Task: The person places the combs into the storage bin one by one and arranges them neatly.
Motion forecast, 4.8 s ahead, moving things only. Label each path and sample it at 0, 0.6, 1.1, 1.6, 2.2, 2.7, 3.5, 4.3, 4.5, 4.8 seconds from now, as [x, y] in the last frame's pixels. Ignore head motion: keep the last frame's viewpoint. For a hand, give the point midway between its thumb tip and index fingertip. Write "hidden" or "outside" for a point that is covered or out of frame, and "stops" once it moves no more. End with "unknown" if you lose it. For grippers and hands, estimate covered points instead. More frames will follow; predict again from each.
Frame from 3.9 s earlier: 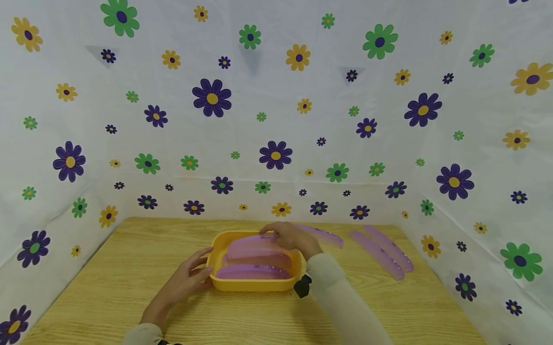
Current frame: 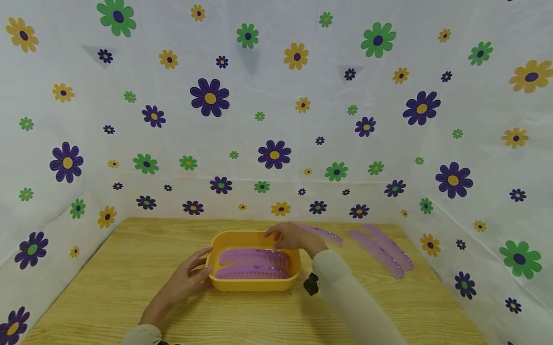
translucent purple comb: [321, 233] [321, 233] [321, 233] [321, 233] [321, 233] [310, 230] [310, 230] [313, 235] [315, 236] [318, 237]
right hand: [271, 242] [284, 234] [295, 232] [309, 230] [318, 230] [321, 230] [323, 237] [326, 238] stops

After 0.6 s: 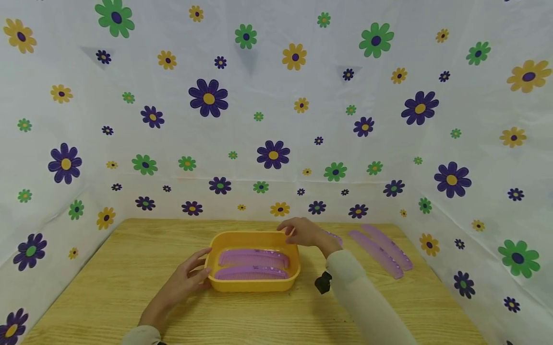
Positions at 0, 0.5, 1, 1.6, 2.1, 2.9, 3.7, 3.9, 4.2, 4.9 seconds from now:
translucent purple comb: [335, 238] [335, 238] [335, 238] [335, 238] [308, 230] [308, 230] [311, 235] [313, 235] [316, 236] [320, 241]
right hand: [283, 234] [295, 232] [308, 230] [317, 230] [320, 230] [322, 237] [325, 239] [327, 238] stops

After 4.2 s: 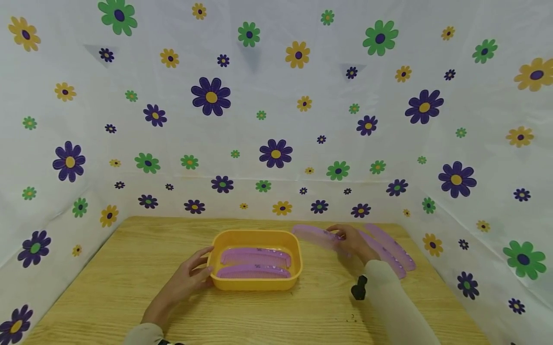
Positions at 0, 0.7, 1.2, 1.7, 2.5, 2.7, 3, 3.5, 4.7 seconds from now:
translucent purple comb: [319, 237] [323, 240] [324, 238] [322, 231] [314, 225] [308, 226] [301, 229] [291, 232] [268, 248]
right hand: [330, 235] [332, 235] [335, 232] [334, 226] [326, 221] [322, 223] [315, 223] [305, 226] [287, 239]

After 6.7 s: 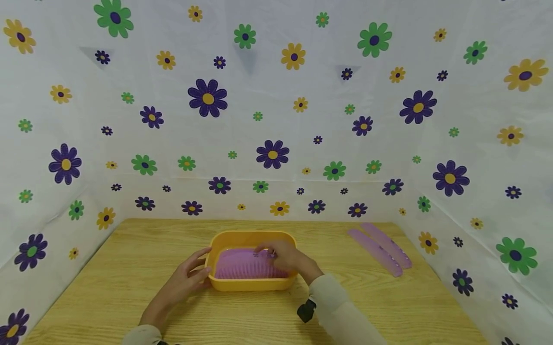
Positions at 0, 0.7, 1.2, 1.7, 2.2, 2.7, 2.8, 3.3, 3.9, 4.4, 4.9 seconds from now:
right hand: [265, 255] [261, 260] [261, 262] [261, 264] [260, 265] [260, 267] [260, 266] [265, 258] [277, 249] [290, 246] [307, 247]

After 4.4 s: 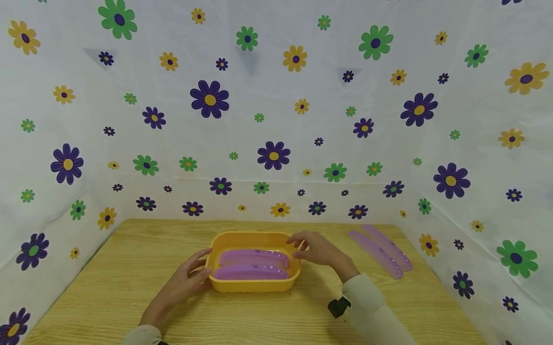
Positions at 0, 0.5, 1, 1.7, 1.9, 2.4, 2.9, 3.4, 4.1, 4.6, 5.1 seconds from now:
right hand: [291, 247] [307, 248] [323, 250] [345, 248] [352, 248] [366, 248] [372, 248] [380, 251] [383, 255] stops

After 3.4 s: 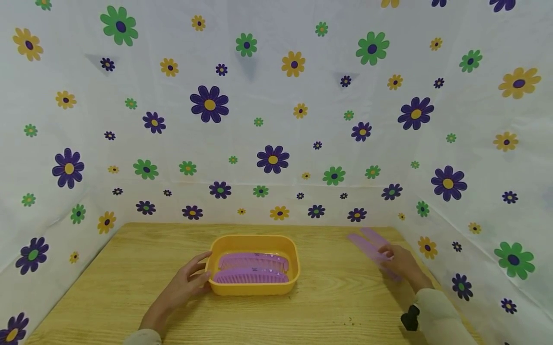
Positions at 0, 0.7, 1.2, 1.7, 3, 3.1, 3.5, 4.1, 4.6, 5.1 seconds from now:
translucent purple comb: [373, 252] [373, 253] [374, 254] [372, 255] [366, 251] [365, 250] [359, 247] [353, 246] [347, 248] [342, 248]
right hand: [379, 254] [382, 257] [383, 259] [383, 260] [380, 250] [377, 249] [373, 245] [366, 242] [361, 244] [356, 244]

